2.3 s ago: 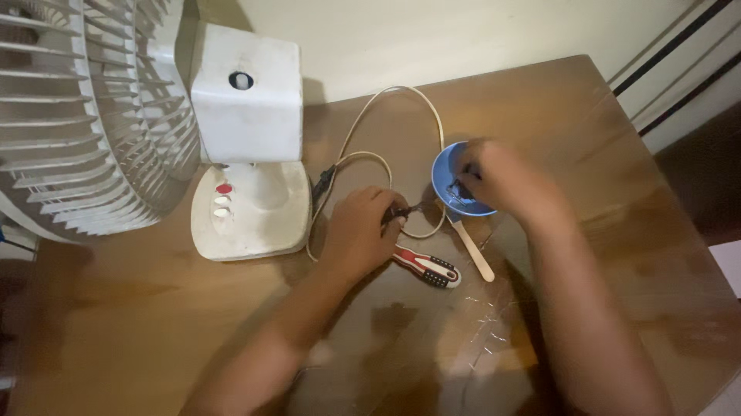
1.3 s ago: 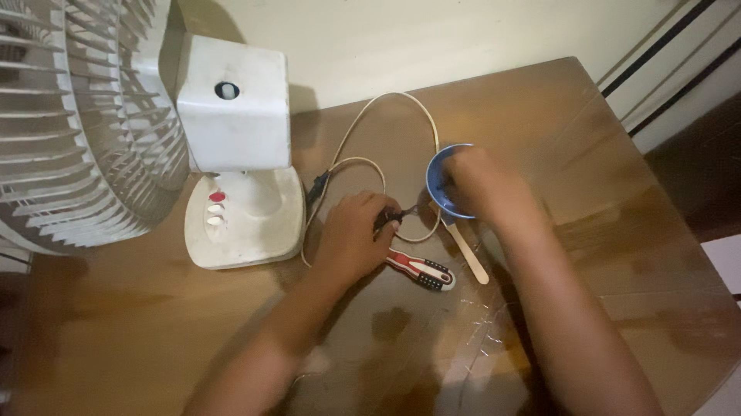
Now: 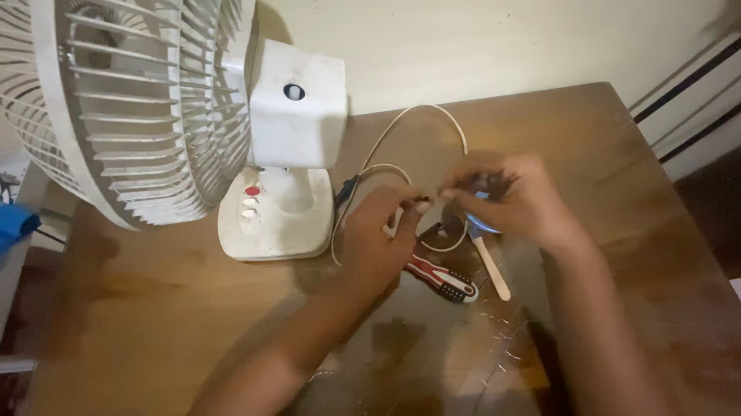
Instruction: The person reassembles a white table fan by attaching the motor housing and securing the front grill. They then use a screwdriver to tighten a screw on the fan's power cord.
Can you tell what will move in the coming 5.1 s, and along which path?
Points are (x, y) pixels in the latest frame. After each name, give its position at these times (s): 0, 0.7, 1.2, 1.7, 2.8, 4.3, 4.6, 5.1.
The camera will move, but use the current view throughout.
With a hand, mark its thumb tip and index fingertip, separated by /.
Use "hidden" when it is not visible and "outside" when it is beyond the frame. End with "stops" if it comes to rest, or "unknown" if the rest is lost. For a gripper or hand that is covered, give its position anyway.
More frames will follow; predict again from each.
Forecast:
metal plug pin: (438, 194) (432, 196) (421, 189) hidden (448, 185) (439, 193) stops
left hand: (424, 208)/(421, 194) (428, 204)/(422, 195) (421, 194)/(410, 190) (423, 198)/(418, 181) (408, 218)/(414, 206) (424, 203)/(419, 190) (421, 204)/(416, 193) (417, 204)/(411, 193)
right hand: (450, 199)/(445, 186) (444, 191)/(444, 182) (431, 196)/(426, 181) (428, 191)/(430, 174) (457, 182)/(455, 171) (448, 191)/(444, 181) (450, 195)/(443, 186) (444, 198)/(439, 185)

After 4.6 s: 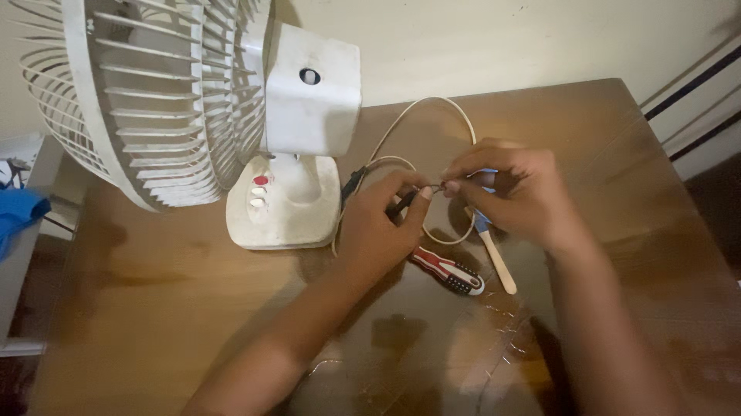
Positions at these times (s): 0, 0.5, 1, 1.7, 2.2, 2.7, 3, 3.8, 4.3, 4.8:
metal plug pin: (443, 186) (439, 184) (443, 192) (446, 199) (446, 195) (446, 194) (444, 193) (448, 195) stops
left hand: (427, 195)/(421, 184) (423, 195)/(416, 183) (433, 199)/(430, 182) (435, 204)/(434, 194) (435, 204)/(430, 187) (432, 202)/(429, 187) (428, 199)/(427, 186) (430, 200)/(435, 190) stops
right hand: (456, 186)/(449, 177) (449, 189)/(444, 176) (454, 197)/(449, 180) (459, 201)/(454, 194) (459, 198)/(456, 186) (465, 197)/(457, 189) (459, 195)/(454, 186) (459, 195)/(453, 185) (462, 201)/(457, 192) (463, 195)/(461, 182)

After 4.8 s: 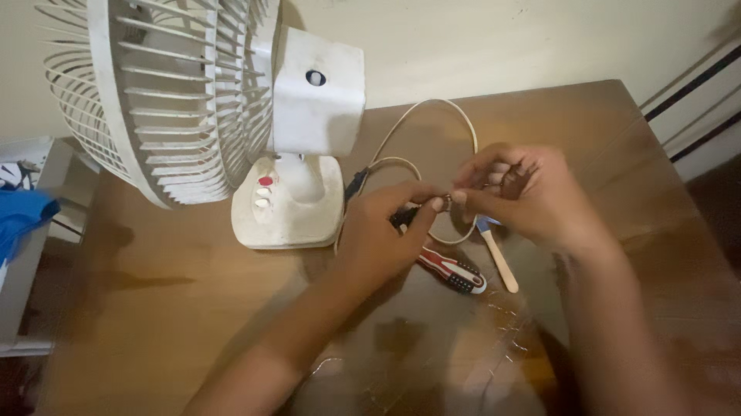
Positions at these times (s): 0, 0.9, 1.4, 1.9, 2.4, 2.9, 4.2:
tiny metal screw: hidden hidden hidden hidden hidden (467, 177) (423, 186)
left hand: (438, 203)/(439, 191) (436, 205)/(435, 195) (429, 207)/(428, 201) (428, 205)/(430, 201) (427, 206)/(428, 204) (422, 202)/(424, 198) (417, 190)/(418, 187)
right hand: (464, 197)/(462, 184) (455, 196)/(457, 184) (508, 182)/(504, 172) (500, 217)/(485, 204) (496, 212)/(489, 206) (472, 183)/(474, 172) (429, 191)/(433, 179)

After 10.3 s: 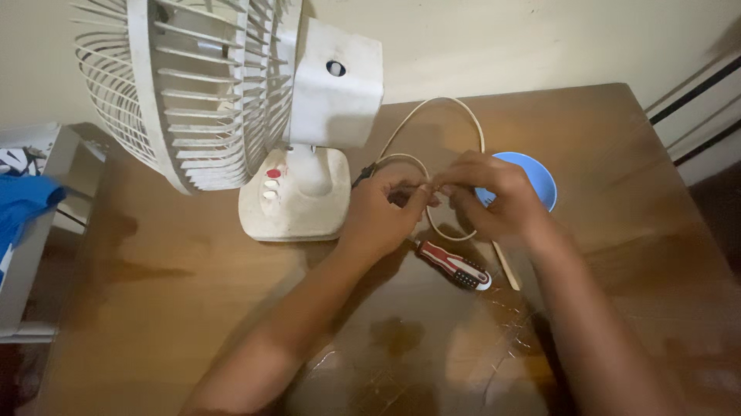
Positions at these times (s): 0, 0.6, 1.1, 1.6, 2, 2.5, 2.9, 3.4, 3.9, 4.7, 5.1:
metal plug pin: (443, 186) (445, 182) (441, 187) (447, 182) (431, 165) (442, 171) (438, 174) (441, 184) (445, 192) stops
tiny metal screw: (435, 187) (435, 186) (430, 179) (425, 171) (421, 165) (429, 174) (426, 176) (432, 181) (435, 186) (436, 191) (437, 192)
stars-and-stripes screwdriver: (441, 258) (441, 258) (441, 258) (441, 258) (440, 258) (459, 212) (517, 142) (541, 129) (542, 143) (537, 147) (537, 148)
left hand: (429, 188)/(430, 190) (428, 190)/(429, 194) (429, 189)/(429, 189) (437, 189)/(428, 181) (422, 174)/(417, 165) (430, 180)/(425, 167) (426, 186)/(423, 171) (427, 186)/(423, 174) (430, 191)/(422, 166) (431, 195)/(432, 180) (432, 196)/(433, 180)
right hand: (453, 193)/(438, 179) (453, 193)/(443, 183) (453, 193)/(444, 184) (444, 191)/(451, 171) (424, 273)/(435, 247) (440, 221)/(443, 205) (521, 159)/(532, 138) (565, 123)/(591, 101) (578, 102)/(611, 76) (565, 111)/(600, 79) (562, 111)/(597, 80)

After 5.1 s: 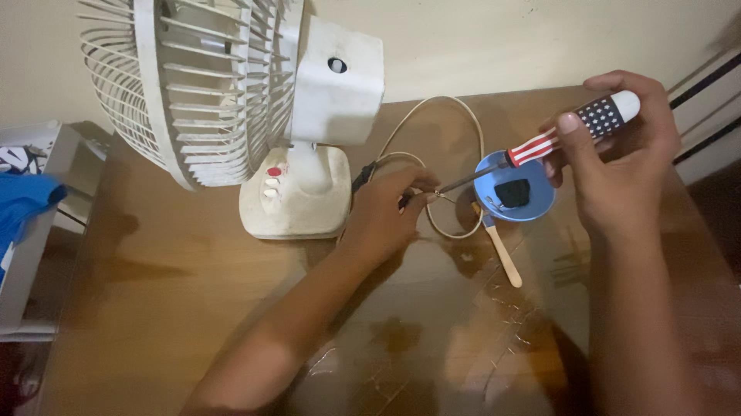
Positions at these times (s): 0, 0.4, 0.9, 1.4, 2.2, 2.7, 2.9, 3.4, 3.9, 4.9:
metal plug pin: (445, 198) (441, 200) (434, 199) (428, 196) stops
tiny metal screw: (438, 192) (434, 195) (428, 193) (424, 189) stops
stars-and-stripes screwdriver: (536, 148) (523, 158) (517, 159) (509, 160) (510, 159) (506, 164) (508, 158) (513, 161) stops
left hand: (432, 196)/(433, 180) (430, 199)/(433, 183) (422, 195)/(426, 179) (414, 194)/(422, 178) (414, 194)/(421, 177) (413, 191)/(418, 175) (413, 192)/(418, 174) (418, 197)/(425, 176) (421, 194)/(425, 172) (419, 195)/(427, 170)
right hand: (560, 111)/(595, 81) (539, 126)/(569, 107) (549, 131)/(559, 120) (535, 148)/(548, 127) (534, 147)/(551, 130) (529, 143)/(543, 131) (534, 143)/(550, 122) (537, 133)/(552, 119) stops

